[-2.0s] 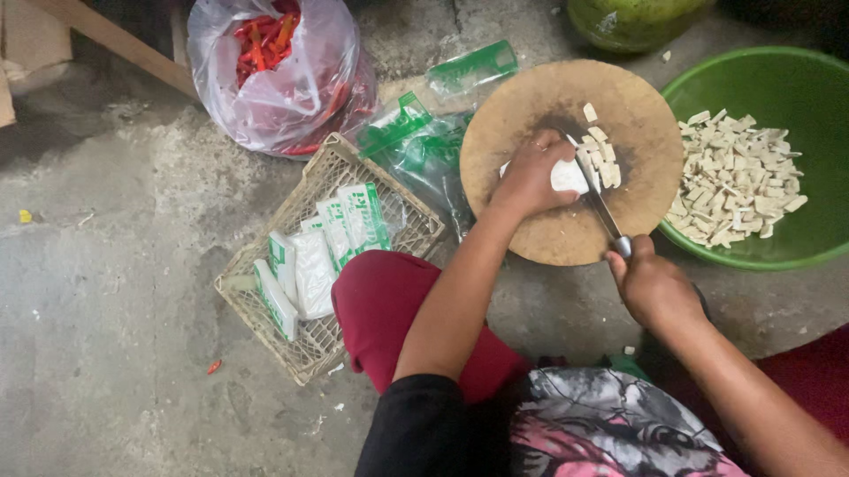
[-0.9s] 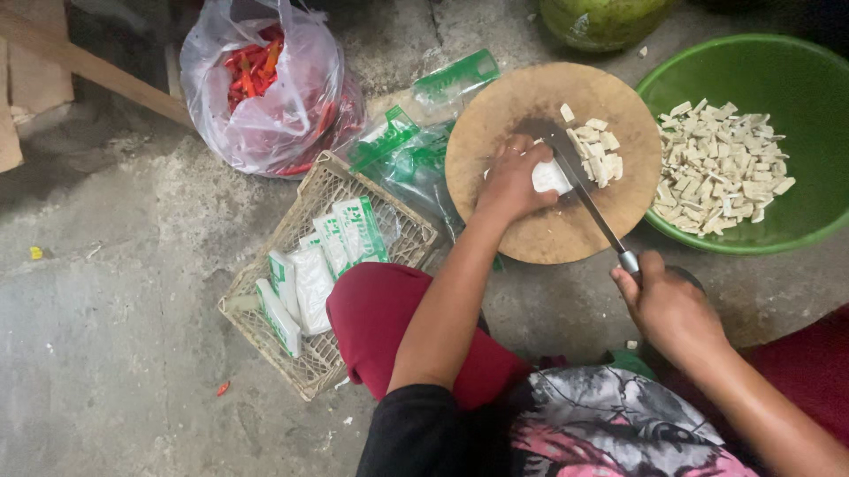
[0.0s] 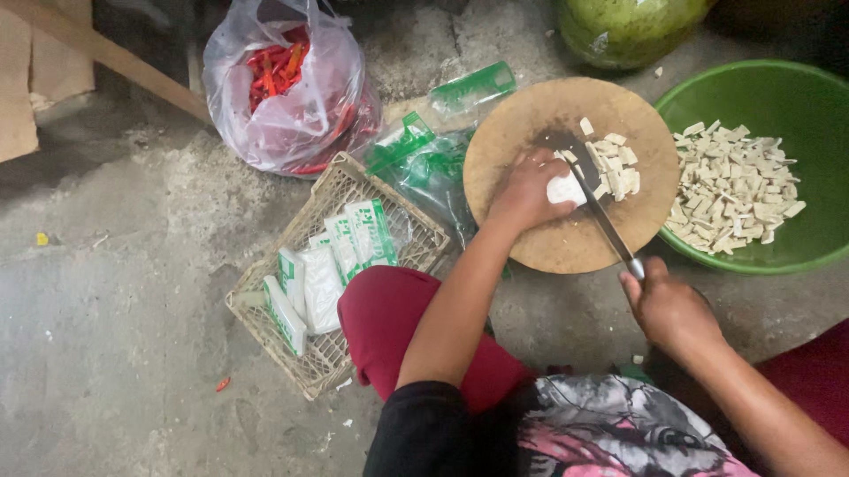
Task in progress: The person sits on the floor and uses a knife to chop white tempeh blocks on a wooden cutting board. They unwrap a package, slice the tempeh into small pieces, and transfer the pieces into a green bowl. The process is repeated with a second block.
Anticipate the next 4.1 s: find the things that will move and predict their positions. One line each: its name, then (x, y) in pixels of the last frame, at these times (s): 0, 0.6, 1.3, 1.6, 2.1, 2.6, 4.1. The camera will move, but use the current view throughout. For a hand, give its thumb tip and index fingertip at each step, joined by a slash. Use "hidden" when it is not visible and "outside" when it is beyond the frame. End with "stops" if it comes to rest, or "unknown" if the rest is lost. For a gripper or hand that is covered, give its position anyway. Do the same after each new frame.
right hand: (624, 278)/(651, 277) (621, 280)/(649, 280) (623, 287)/(649, 293) (614, 252)/(642, 259) (606, 262)/(631, 259) (623, 294)/(653, 296) (618, 276)/(646, 279)

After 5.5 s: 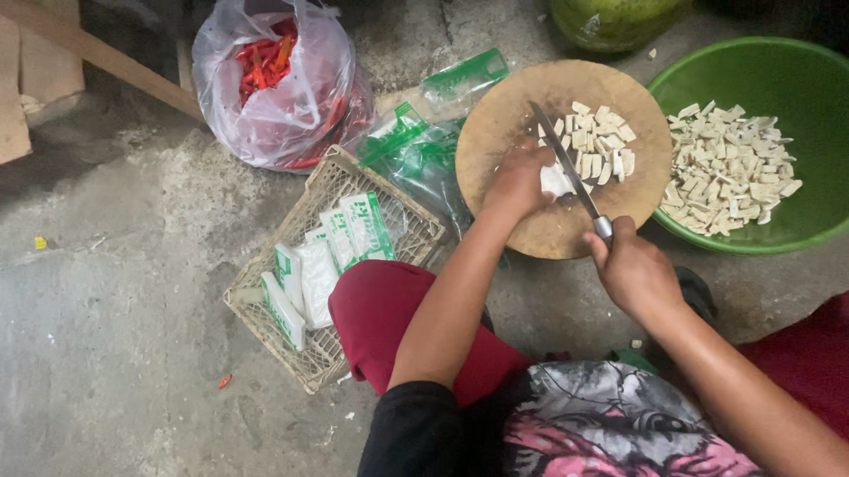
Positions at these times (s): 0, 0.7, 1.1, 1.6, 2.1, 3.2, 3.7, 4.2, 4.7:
kitchen knife: (576, 184) (579, 206) (589, 223) (583, 199) (583, 209) (594, 201) (587, 211) (583, 220) (589, 192)
right hand: (587, 238)/(620, 238) (590, 247)/(619, 242) (607, 276)/(637, 279) (598, 245)/(625, 248) (599, 266)/(630, 266) (608, 248)/(636, 248) (604, 264)/(633, 263) (598, 276)/(627, 273) (603, 241)/(634, 242)

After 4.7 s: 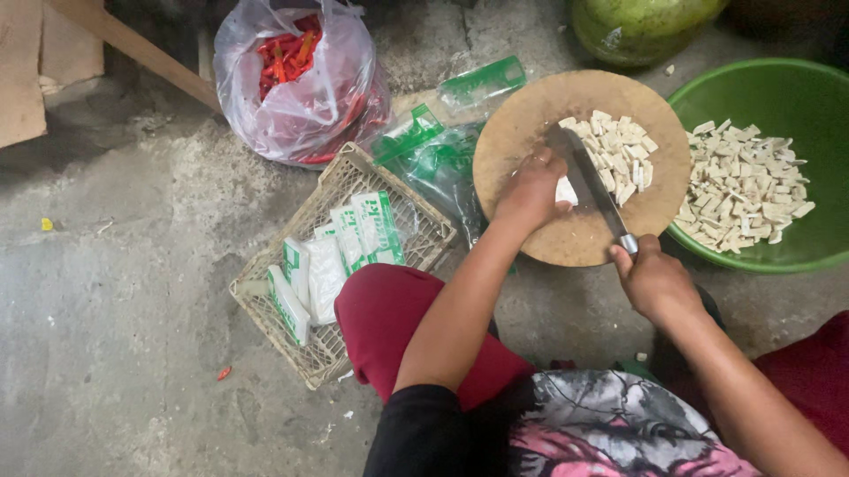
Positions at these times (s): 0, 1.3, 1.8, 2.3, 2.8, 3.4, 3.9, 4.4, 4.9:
kitchen knife: (600, 199) (606, 205) (600, 214) (591, 207) (597, 202) (596, 214) (596, 225) (603, 218) (587, 216)
left hand: (564, 211)/(562, 172) (569, 215)/(554, 130) (563, 205)/(562, 156) (565, 206)/(562, 163) (562, 204)/(560, 165) (561, 207)/(561, 164) (560, 203)/(557, 165) stops
right hand: (612, 248)/(642, 251) (623, 268)/(650, 264) (617, 276)/(648, 275) (606, 261)/(634, 257) (615, 247)/(634, 248) (611, 267)/(640, 265) (611, 281)/(642, 279) (623, 275)/(653, 275) (600, 265)/(630, 264)

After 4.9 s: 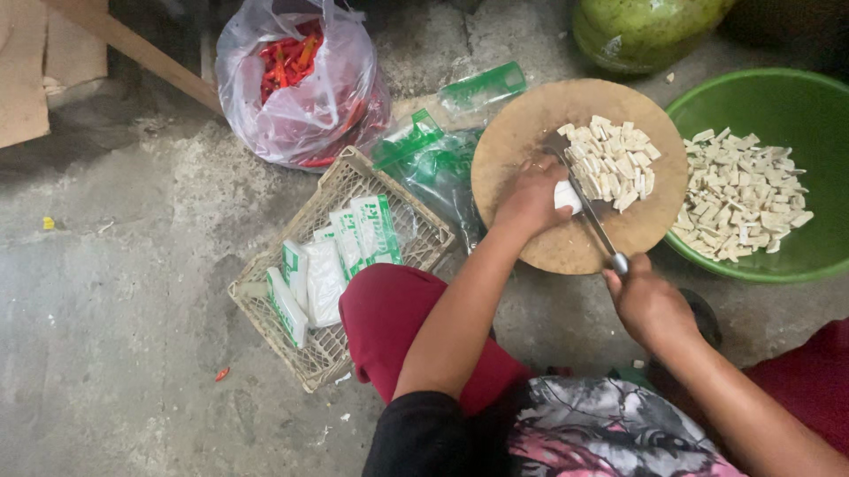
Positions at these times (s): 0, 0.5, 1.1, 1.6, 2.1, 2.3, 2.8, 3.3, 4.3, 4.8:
kitchen knife: (594, 223) (612, 247) (601, 227) (593, 225) (604, 251) (597, 218) (599, 223) (582, 208) (599, 216) (585, 219)
right hand: (607, 272)/(637, 271) (629, 303)/(659, 306) (617, 285)/(648, 283) (608, 280)/(636, 278) (621, 310)/(649, 312) (613, 270)/(640, 269) (613, 276)/(641, 273) (595, 259)/(620, 257) (612, 266)/(640, 268) (596, 269)/(623, 266)

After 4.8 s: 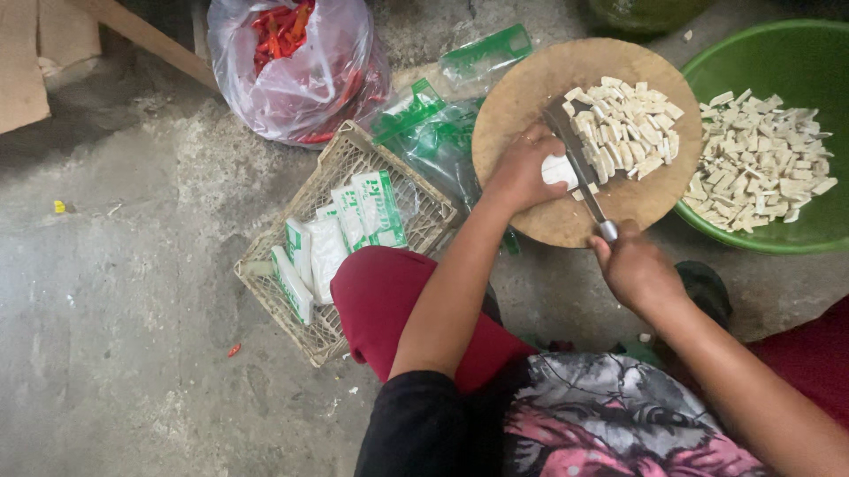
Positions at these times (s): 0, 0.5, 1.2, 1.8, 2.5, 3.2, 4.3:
kitchen knife: (584, 188) (598, 178) (592, 202) (594, 213) (598, 211) (594, 224) (598, 213)
right hand: (593, 239)/(623, 236) (611, 229)/(644, 229) (600, 256)/(634, 254) (607, 270)/(635, 273) (612, 268)/(645, 269) (609, 284)/(638, 278) (614, 270)/(649, 272)

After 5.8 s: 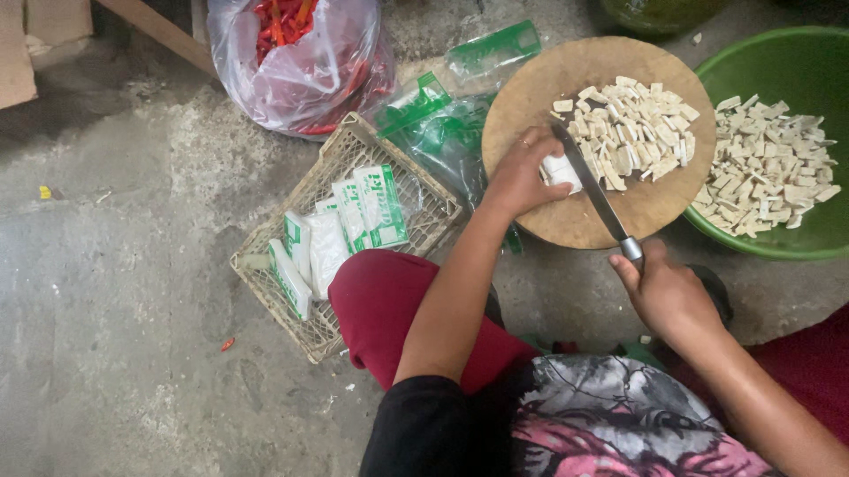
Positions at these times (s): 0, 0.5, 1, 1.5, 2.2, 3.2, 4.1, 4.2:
kitchen knife: (602, 204) (581, 196) (582, 195) (601, 199) (597, 212) (595, 201) (590, 223) (589, 223)
right hand: (616, 259)/(648, 261) (595, 248)/(622, 245) (595, 247)/(626, 246) (618, 249)/(646, 247) (614, 267)/(643, 277) (608, 250)/(634, 251) (601, 273)/(632, 272) (600, 271)/(631, 270)

